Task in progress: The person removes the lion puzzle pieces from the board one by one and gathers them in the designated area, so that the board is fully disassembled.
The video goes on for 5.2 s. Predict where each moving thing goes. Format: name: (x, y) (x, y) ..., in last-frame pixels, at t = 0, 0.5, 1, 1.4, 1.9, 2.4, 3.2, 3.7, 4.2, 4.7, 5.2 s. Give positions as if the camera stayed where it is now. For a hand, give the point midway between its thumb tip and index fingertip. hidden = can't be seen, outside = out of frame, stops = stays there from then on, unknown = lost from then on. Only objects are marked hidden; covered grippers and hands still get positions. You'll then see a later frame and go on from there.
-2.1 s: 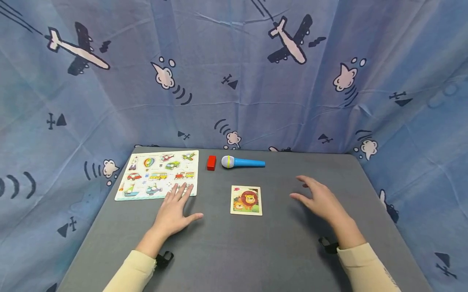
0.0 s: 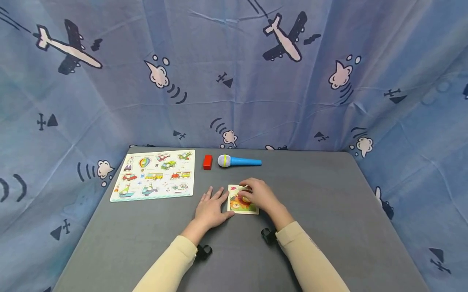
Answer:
cream puzzle piece with pink mark: (234, 191) (234, 191) (233, 191) (233, 191) (235, 190) (235, 189) (249, 184) (264, 184) (274, 186) stops
right hand: (246, 189) (241, 189) (241, 189) (240, 190) (240, 190) (240, 189) (255, 181) (272, 180) (281, 182) (283, 182) (276, 179)

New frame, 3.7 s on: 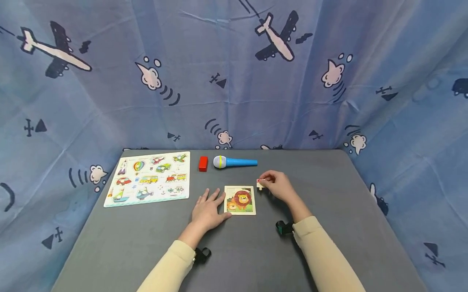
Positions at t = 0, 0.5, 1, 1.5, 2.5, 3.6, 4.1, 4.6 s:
cream puzzle piece with pink mark: (260, 184) (270, 186) stops
cream puzzle piece with lion mane: (241, 193) (241, 193) (241, 193) (241, 193) (241, 193) (238, 191) (240, 189) (251, 186)
right hand: (267, 180) (277, 181) (279, 181) (271, 178) (245, 188) (242, 190) (245, 185) (258, 181)

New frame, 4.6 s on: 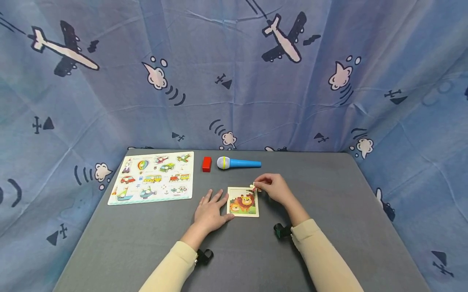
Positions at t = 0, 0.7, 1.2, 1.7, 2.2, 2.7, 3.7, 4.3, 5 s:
cream puzzle piece with lion mane: (254, 188) (279, 189) (287, 187) stops
right hand: (262, 183) (283, 181) (294, 182) (296, 181) (286, 176) (269, 181) (254, 195) (254, 196) (262, 186)

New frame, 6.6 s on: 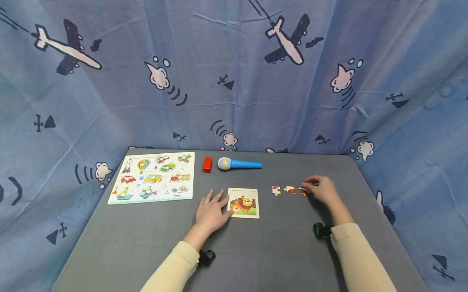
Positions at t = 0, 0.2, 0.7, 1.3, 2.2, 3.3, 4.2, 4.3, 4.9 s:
puzzle piece with orange cub head: (235, 203) (235, 203) (235, 203) (235, 203) (235, 202) (240, 198) (270, 197) (273, 198) (278, 202)
right hand: (310, 182) (304, 180) (282, 180) (262, 186) (240, 200) (247, 191) (279, 194) (282, 196) (286, 200)

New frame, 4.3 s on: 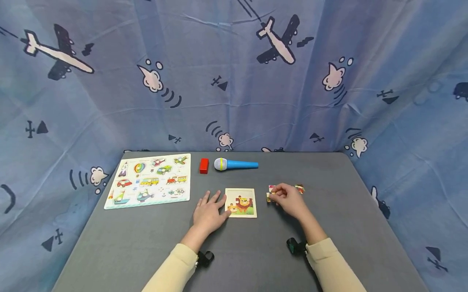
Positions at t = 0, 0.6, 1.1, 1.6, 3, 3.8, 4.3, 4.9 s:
orange-brown lion body puzzle piece: (241, 203) (241, 203) (241, 203) (241, 203) (241, 199) (249, 198) (266, 199) (282, 200)
right hand: (278, 194) (282, 198) (279, 190) (266, 187) (245, 199) (256, 190) (272, 189) (289, 190)

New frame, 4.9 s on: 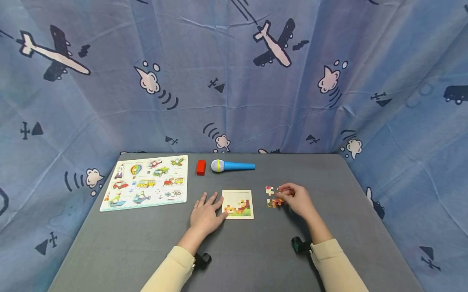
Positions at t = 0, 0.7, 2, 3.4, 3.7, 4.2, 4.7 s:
right hand: (285, 191) (292, 198) (264, 190) (249, 200) (249, 200) (250, 201) (254, 195)

